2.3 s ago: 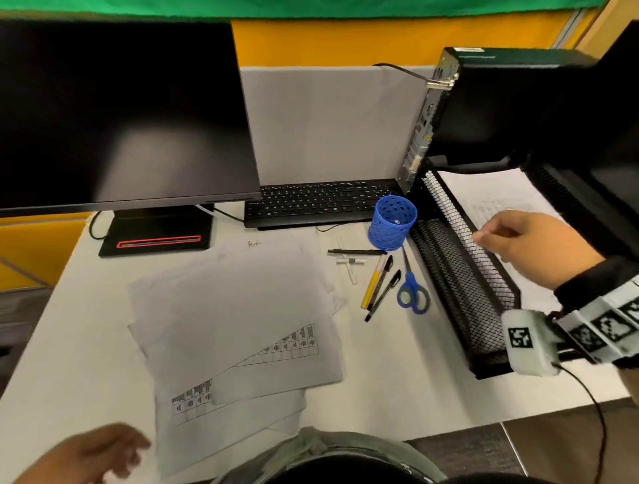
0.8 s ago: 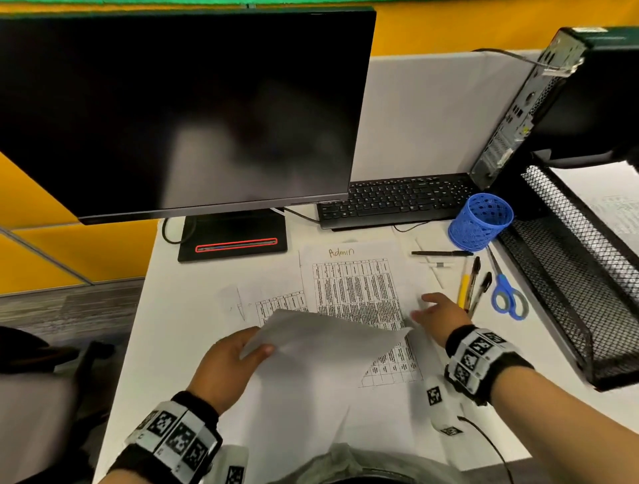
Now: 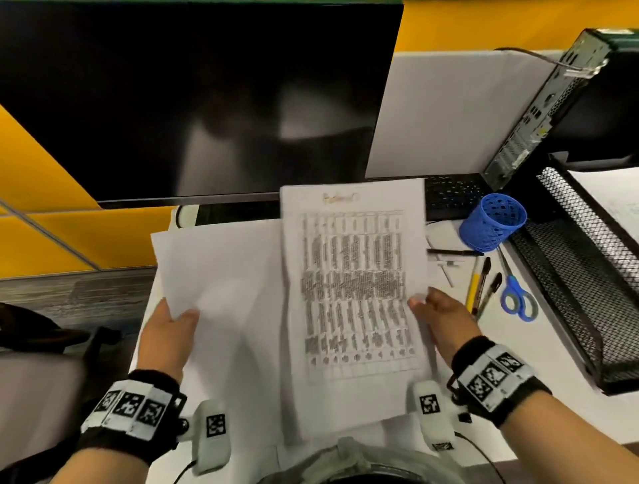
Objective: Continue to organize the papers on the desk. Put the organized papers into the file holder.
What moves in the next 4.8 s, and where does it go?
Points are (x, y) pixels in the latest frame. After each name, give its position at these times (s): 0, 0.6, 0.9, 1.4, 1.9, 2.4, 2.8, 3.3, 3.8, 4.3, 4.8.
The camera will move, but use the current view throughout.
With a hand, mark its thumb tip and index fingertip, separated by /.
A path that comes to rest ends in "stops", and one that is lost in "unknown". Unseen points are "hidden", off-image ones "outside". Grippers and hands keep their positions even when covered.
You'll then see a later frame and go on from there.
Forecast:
stack of printed papers marked Admin: (344, 304) (296, 351) (300, 350) (299, 360) (310, 344) (314, 366) (331, 374) (213, 281) (249, 250) (351, 318) (344, 315)
left hand: (199, 309)/(196, 289) (234, 328)/(236, 322) (238, 330)/(243, 317) (234, 346)/(242, 344) (232, 320)/(241, 312) (281, 357)/(278, 319) (279, 381)/(281, 364) (148, 271)/(150, 256) (172, 223)/(176, 212) (274, 270)/(281, 254) (299, 277)/(283, 250)
right hand: (408, 299)/(409, 304) (383, 320)/(384, 313) (365, 325)/(366, 331) (348, 333)/(360, 333) (377, 337)/(361, 325) (424, 302)/(432, 294) (418, 292)/(417, 290) (508, 211)/(504, 206) (501, 188)/(494, 186) (407, 235)/(405, 234) (391, 230)/(393, 227)

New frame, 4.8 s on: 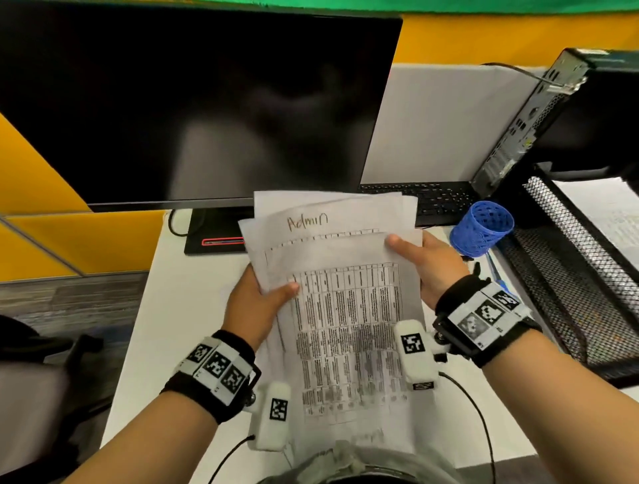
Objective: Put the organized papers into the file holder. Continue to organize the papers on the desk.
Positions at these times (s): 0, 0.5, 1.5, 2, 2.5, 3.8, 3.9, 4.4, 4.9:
stack of printed papers marked Admin: (341, 319) (345, 221) (341, 255) (413, 290) hidden hidden hidden (570, 290) (570, 290)
left hand: (298, 282)/(282, 255) (275, 229)/(269, 204) (293, 274)/(292, 262) (359, 308)/(371, 306) unknown
right hand: (388, 236)/(390, 233) (398, 246)/(404, 215) (407, 280)/(405, 261) (489, 323)/(473, 313) unknown

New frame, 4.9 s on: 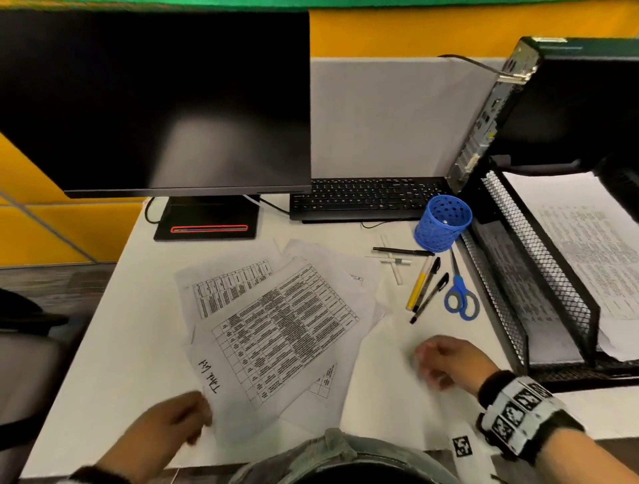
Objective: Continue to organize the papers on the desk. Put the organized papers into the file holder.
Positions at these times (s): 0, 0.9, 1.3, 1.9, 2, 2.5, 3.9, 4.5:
stack of printed papers marked Task list: (282, 334) (258, 337) (254, 356) (238, 342) (233, 341) (206, 362) (222, 192) (260, 229)

